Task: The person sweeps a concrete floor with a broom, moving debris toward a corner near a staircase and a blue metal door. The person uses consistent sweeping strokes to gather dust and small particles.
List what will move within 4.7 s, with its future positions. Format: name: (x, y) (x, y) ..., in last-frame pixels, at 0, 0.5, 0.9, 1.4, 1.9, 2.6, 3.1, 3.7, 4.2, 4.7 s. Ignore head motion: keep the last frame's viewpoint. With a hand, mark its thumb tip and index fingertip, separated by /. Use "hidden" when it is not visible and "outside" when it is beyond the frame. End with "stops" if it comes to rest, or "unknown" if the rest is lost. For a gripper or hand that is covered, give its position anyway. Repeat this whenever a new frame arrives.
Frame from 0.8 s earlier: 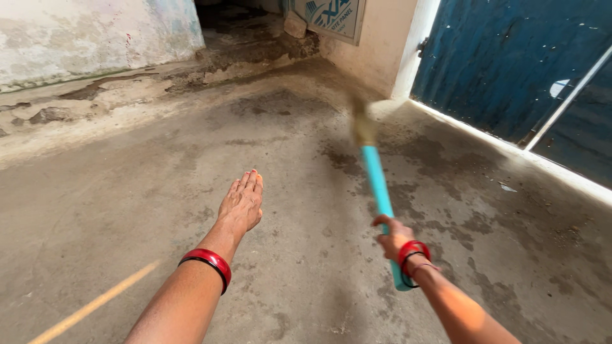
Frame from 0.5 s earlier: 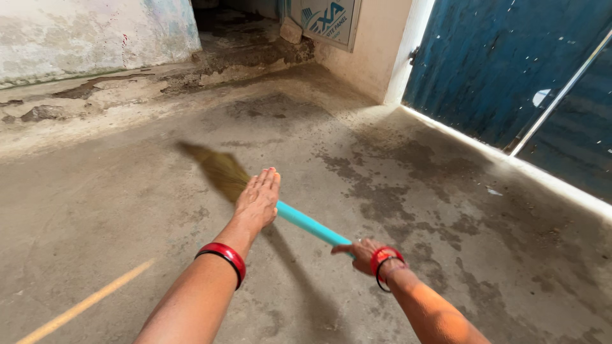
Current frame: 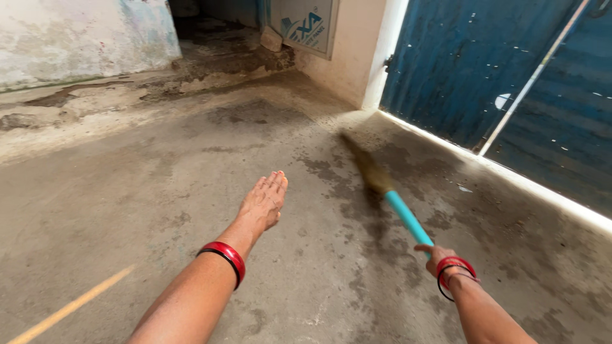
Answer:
grass broom with turquoise handle: (397, 203) (346, 194) (347, 205) (365, 175) (172, 206) (326, 168) (164, 159) (129, 176) (84, 161) outside
left hand: (275, 209)/(283, 177) (279, 211)/(289, 183) (277, 210)/(287, 180) (246, 201)/(254, 172) (213, 193)/(224, 167) (140, 204)/(148, 181) (119, 201)/(99, 174) (123, 196)/(101, 168) (33, 222)/outside outside
right hand: (432, 262)/(414, 245) (411, 270)/(388, 256) (424, 270)/(395, 260) (382, 244)/(372, 229) (272, 234)/(251, 236) (343, 214)/(334, 203) (217, 219)/(203, 206) (177, 211)/(168, 199) (131, 227)/(119, 206) outside

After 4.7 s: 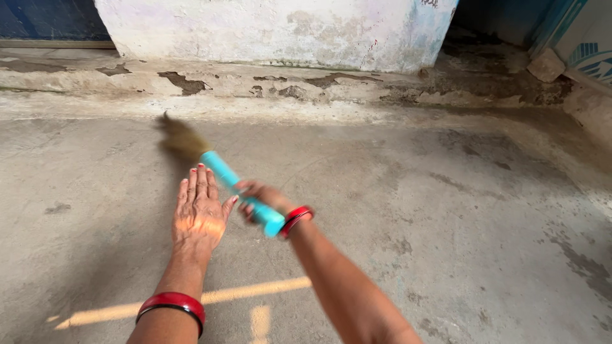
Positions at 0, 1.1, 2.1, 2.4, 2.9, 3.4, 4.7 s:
grass broom with turquoise handle: (216, 164) (403, 164) (487, 203) (574, 213) outside outside outside
left hand: (237, 196)/(208, 168) (401, 192)/(380, 159) (553, 186)/(533, 140) (526, 206)/(499, 171) (524, 212)/(497, 181) (559, 226)/(534, 193) (574, 224)/(548, 192)
right hand: (248, 191)/(240, 188) (417, 182)/(416, 173) (484, 208)/(485, 213) (598, 253)/(598, 257) (580, 264)/(588, 261) outside outside

